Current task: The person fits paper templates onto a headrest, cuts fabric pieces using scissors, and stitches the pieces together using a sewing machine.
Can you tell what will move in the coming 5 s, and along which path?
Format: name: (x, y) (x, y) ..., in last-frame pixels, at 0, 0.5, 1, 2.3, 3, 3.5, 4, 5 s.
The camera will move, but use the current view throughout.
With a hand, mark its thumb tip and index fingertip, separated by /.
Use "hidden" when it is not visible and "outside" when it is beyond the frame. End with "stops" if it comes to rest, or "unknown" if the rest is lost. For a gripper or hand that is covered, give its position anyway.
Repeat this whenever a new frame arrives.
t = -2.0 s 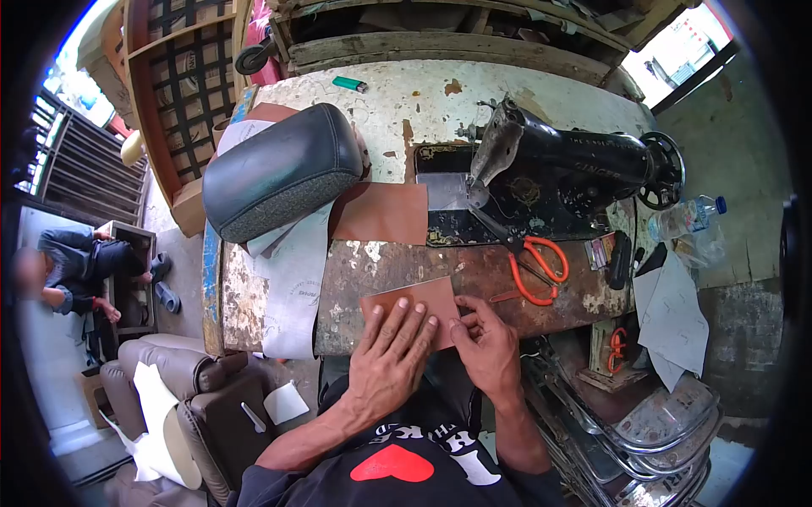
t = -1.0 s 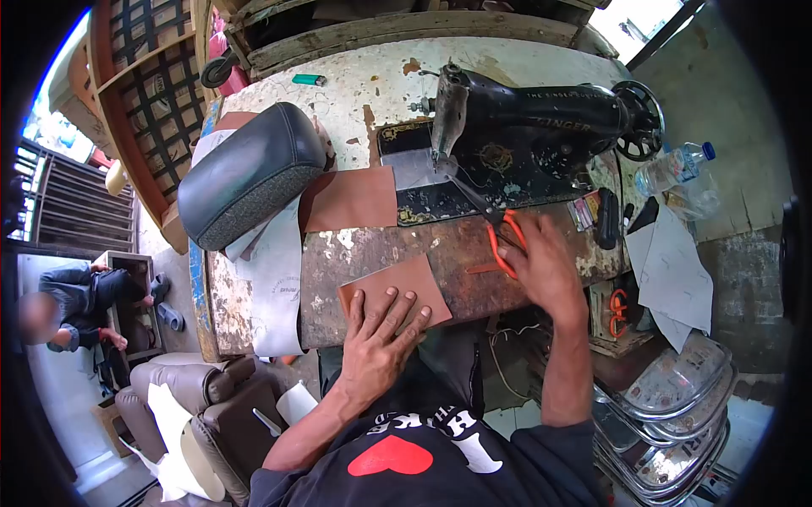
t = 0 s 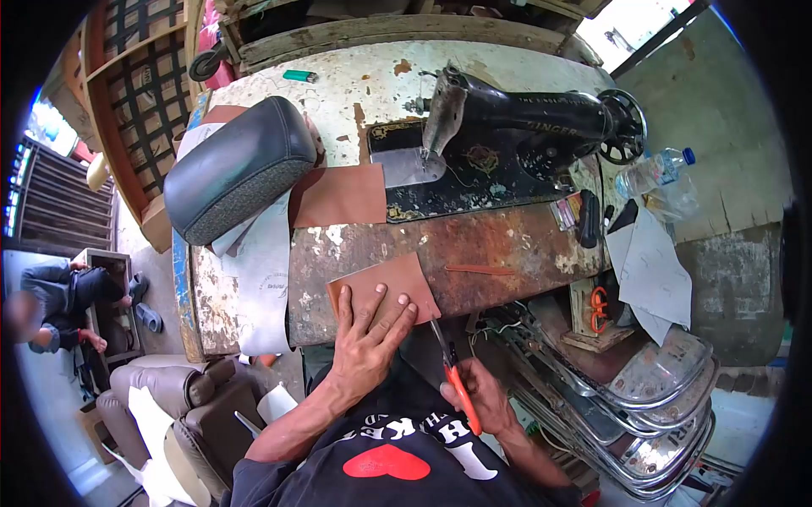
large orange-handled scissors: (453, 369) (452, 357) (449, 355) (464, 352) (468, 331) (467, 329) (478, 345) (460, 348)
brown leather panel with rounded corners: (383, 293) (382, 296) (384, 307) (389, 327) (389, 329) (395, 329) (388, 325) (399, 342)
left hand: (393, 339)/(412, 307) (396, 341)/(413, 311) (394, 350)/(413, 326) (387, 370)/(410, 351) (385, 371)/(405, 359) (384, 365)/(390, 332) (377, 319)/(383, 300) (400, 330)/(403, 319)
right hand: (437, 389)/(450, 375) (438, 376)/(452, 370) (433, 375)/(448, 373) (458, 373)/(477, 359) (467, 359)/(489, 339) (469, 359)/(486, 337) (487, 370)/(497, 334) (466, 376)/(474, 325)

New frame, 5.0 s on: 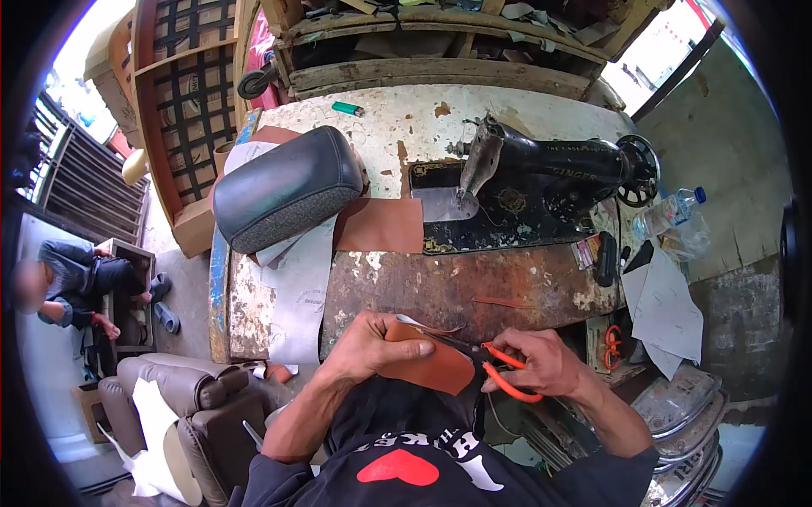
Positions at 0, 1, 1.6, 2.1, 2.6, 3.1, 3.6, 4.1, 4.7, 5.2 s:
large orange-handled scissors: (488, 359) (484, 353) (484, 353) (542, 295) stops
brown leather panel with rounded corners: (428, 360) (430, 365) (407, 390) (417, 364) (389, 344) (462, 297) (456, 340) (314, 365) (323, 292) (334, 284)
black and grey car headrest: (288, 189) (288, 189) (288, 189) (288, 189) (288, 189) (298, 188) (315, 181) (337, 234) (329, 231) (316, 244)
left hand: (430, 349)/(433, 340) (414, 336)/(421, 329) (408, 349)/(412, 348) (401, 343)/(406, 338) (360, 321)/(359, 315) (250, 218)/(225, 188) (254, 167)/(245, 169) (280, 288)/(253, 256) (288, 309)/(265, 276) (290, 308)/(282, 287)
right hand: (487, 395)/(497, 351) (472, 389)/(489, 354) (486, 391)/(495, 347) (482, 337)/(482, 300) (402, 349)/(413, 323) (479, 302)/(487, 286) (462, 317)/(467, 303) (344, 404)/(319, 389) (342, 252)/(344, 235) (366, 279)/(367, 235)

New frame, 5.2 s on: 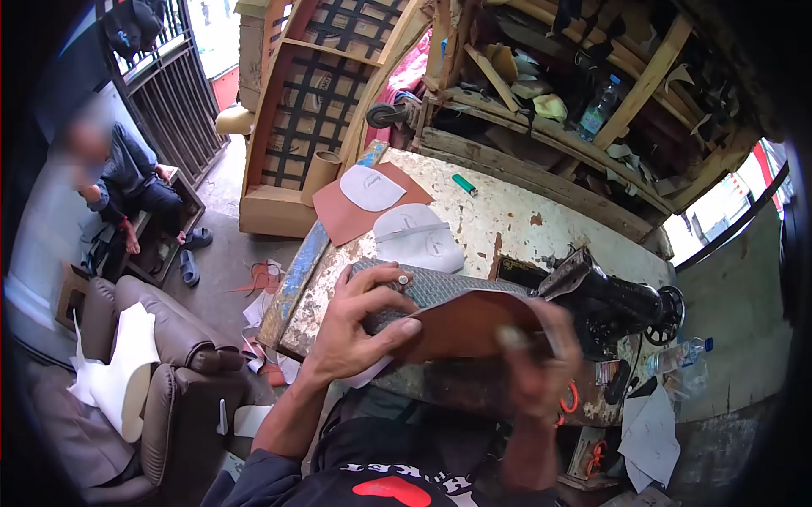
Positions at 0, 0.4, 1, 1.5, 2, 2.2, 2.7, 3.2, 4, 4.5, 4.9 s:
brown leather panel with rounded corners: (469, 327) (448, 354) (435, 282) (471, 274) (477, 276) (476, 279) (473, 274) (468, 276) (469, 276) (470, 275) (471, 268)
black and grey car headrest: (425, 289) (409, 319) (454, 306) stops
left hand: (415, 331)/(407, 311) (398, 315)/(386, 298) (414, 266)/(409, 239) (410, 229)/(415, 229) (406, 249)/(407, 230) (406, 250)/(406, 231) (393, 246)/(398, 229) (389, 245)/(395, 230) (394, 246)/(390, 239) (389, 239)/(391, 235) (397, 236)/(398, 223)
right hand: (502, 331)/(519, 303) (414, 315)/(384, 253) (494, 300)/(488, 269) (526, 288)/(546, 253) (551, 286)/(581, 268) (545, 301)/(556, 294) (545, 292)/(547, 290) (543, 295)/(546, 294) (549, 295)/(551, 294) stops

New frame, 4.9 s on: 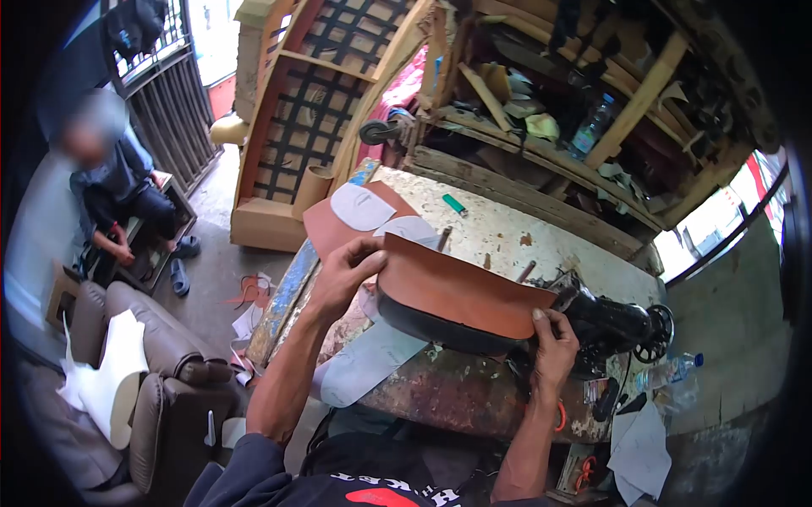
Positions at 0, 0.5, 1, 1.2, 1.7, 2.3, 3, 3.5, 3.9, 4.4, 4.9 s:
brown leather panel with rounded corners: (459, 292) (582, 367) (562, 429) (556, 425) (507, 391) (521, 447) (553, 403) (390, 357) (386, 350) (487, 331) (528, 371)
black and grey car headrest: (444, 327) (448, 229) (529, 240) (538, 247) stops
long brown leather strip with white backing: (381, 351) (381, 351) (381, 351) (381, 351) (392, 358) (408, 381) (433, 351) (408, 336) (408, 336) (407, 350) (381, 352)
wide rounded white-backed leather piece: (412, 233) (412, 233) (412, 233) (412, 233) (412, 233) (412, 276) (376, 245) stops
left hand: (385, 259)/(387, 245) (406, 238)/(374, 179) (520, 213)/(487, 219) (511, 244)/(481, 250) (466, 380)/(481, 358) (389, 274)/(403, 268) (379, 379)/(380, 347) (361, 345)/(361, 327) (369, 338)/(377, 325) (378, 371)/(379, 343) (315, 329)/(311, 317)
right hand: (537, 313)/(539, 312) (647, 416)/(657, 402) (598, 437)/(599, 430) (590, 430)/(593, 424) (511, 391)/(515, 374) (519, 417)/(524, 411) (581, 366)/(585, 346) (406, 362)/(424, 307) (396, 359)/(395, 321) (496, 333)/(495, 324) (540, 361)/(537, 361)

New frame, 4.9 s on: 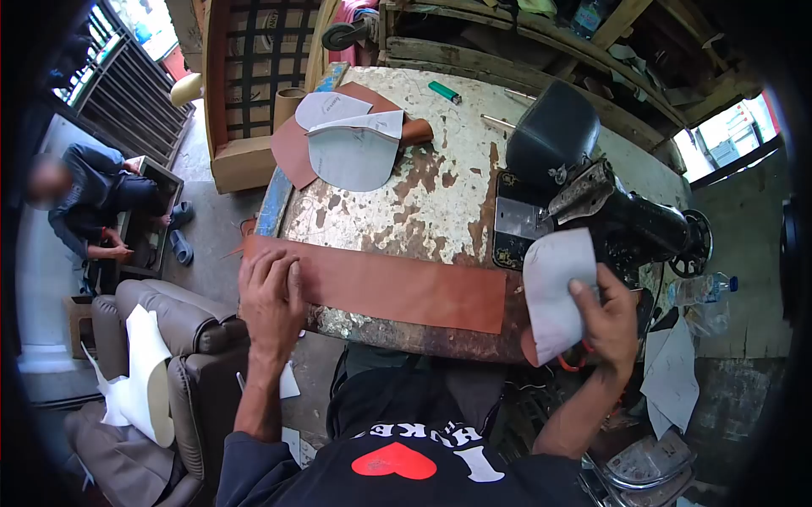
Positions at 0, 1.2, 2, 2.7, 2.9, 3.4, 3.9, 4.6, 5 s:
brown leather panel with rounded corners: (558, 292) (568, 307) (534, 299) (414, 250) (403, 259) (384, 265) stops
long brown leather strip with white backing: (377, 284) (442, 259) (418, 265) (448, 286) stops
left hand: (298, 270)/(292, 257) (452, 335)/(495, 300) (492, 339)/(518, 290) (314, 244)/(313, 237) (318, 240)/(313, 237) (302, 255)/(293, 254) (303, 257)/(294, 257) (305, 256)/(293, 259) (305, 260)/(292, 252)
right hand: (573, 280)/(568, 278) (590, 310)/(592, 285) (563, 292)/(576, 260) (513, 277)/(520, 264) (488, 286)/(500, 272) (459, 286)/(467, 276) (458, 292)/(465, 280) (461, 293)/(470, 280) (466, 292)/(475, 279)

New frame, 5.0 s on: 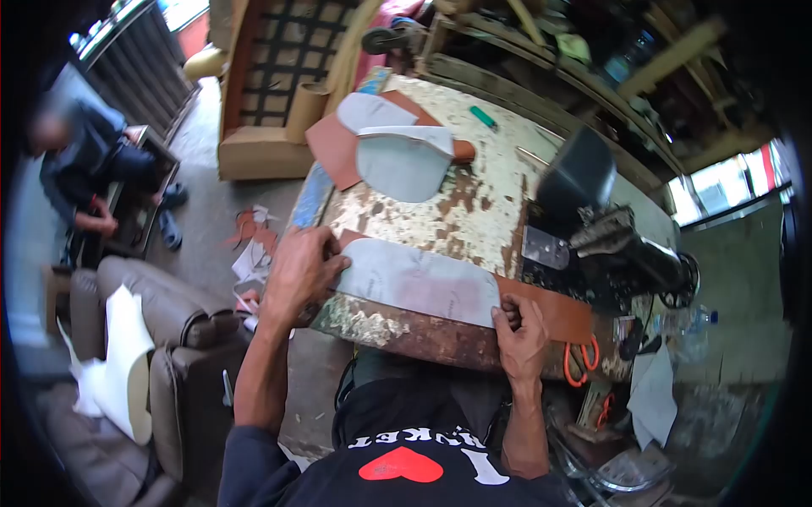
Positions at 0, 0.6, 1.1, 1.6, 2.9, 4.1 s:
large orange-handled scissors: (581, 355) (574, 359) (567, 412) (500, 377) (489, 378) (494, 389)
brown leather panel with rounded corners: (416, 281) (410, 280) (410, 280) (415, 284) (410, 295) (408, 299)
long brown leather strip with white backing: (476, 298) (476, 298) (476, 298) (476, 298) (477, 320) (480, 349)
left hand: (344, 264)/(329, 254) (480, 331)/(489, 313) (479, 333)/(487, 313) (484, 335)/(490, 313) (467, 353)/(484, 337) (444, 372)/(465, 368)
right hand: (500, 310)/(508, 299) (582, 368)/(592, 345) (554, 430)/(567, 414) (498, 388)/(488, 389) (478, 389)/(477, 389) (485, 403)/(487, 398)

